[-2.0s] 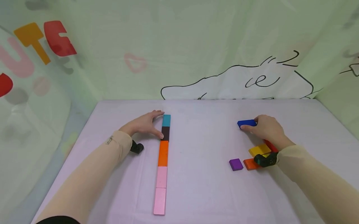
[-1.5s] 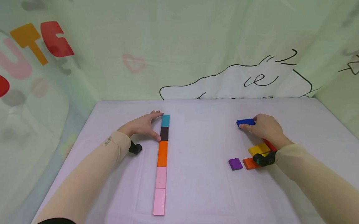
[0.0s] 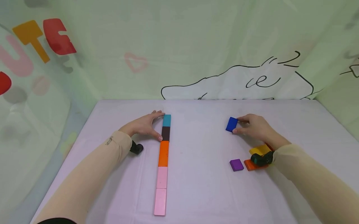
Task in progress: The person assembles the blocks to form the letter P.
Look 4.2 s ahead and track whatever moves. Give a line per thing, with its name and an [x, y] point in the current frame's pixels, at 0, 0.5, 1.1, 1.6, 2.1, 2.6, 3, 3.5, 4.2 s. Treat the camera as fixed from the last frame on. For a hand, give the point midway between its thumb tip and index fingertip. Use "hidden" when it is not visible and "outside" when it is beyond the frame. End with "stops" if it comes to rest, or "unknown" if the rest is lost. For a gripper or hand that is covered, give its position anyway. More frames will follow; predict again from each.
blue rectangular block: [232, 124] [222, 125] [200, 124] [187, 119] [180, 115] stops
right hand: [243, 125] [232, 126] [210, 124] [198, 119] [191, 122] [189, 121] [188, 121] [189, 122] [195, 116]

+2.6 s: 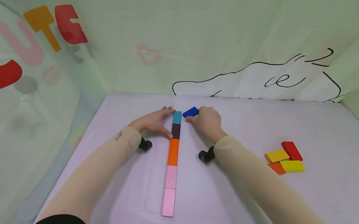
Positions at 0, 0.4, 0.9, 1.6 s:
right hand: [201, 120] [200, 119] [200, 120] [207, 115]

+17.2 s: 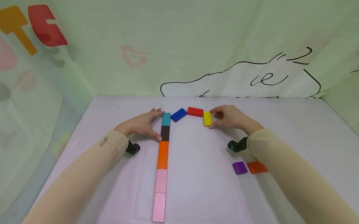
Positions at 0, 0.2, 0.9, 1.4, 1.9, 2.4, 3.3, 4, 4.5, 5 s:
golden yellow rectangular block: [263, 154] [263, 154] [263, 154] [263, 154] [263, 154] [263, 154] [263, 154] [260, 149] [238, 140] [220, 136]
right hand: [218, 119] [218, 119] [218, 119] [218, 119] [222, 119] [259, 131] [279, 157] [273, 154] [250, 146] [231, 143]

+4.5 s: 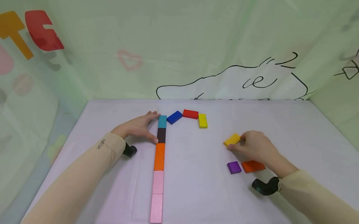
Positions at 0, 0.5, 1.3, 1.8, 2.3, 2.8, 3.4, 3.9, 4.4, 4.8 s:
golden yellow rectangular block: [232, 140] [215, 136] [201, 134] stops
purple square block: [234, 167] [234, 167] [234, 167] [234, 167] [234, 167] [234, 167] [234, 167] [234, 167] [230, 165] [214, 160]
right hand: [243, 146] [226, 144] [213, 142] [212, 141] [211, 141] [210, 141] [227, 148] [246, 165] [241, 166] [224, 161]

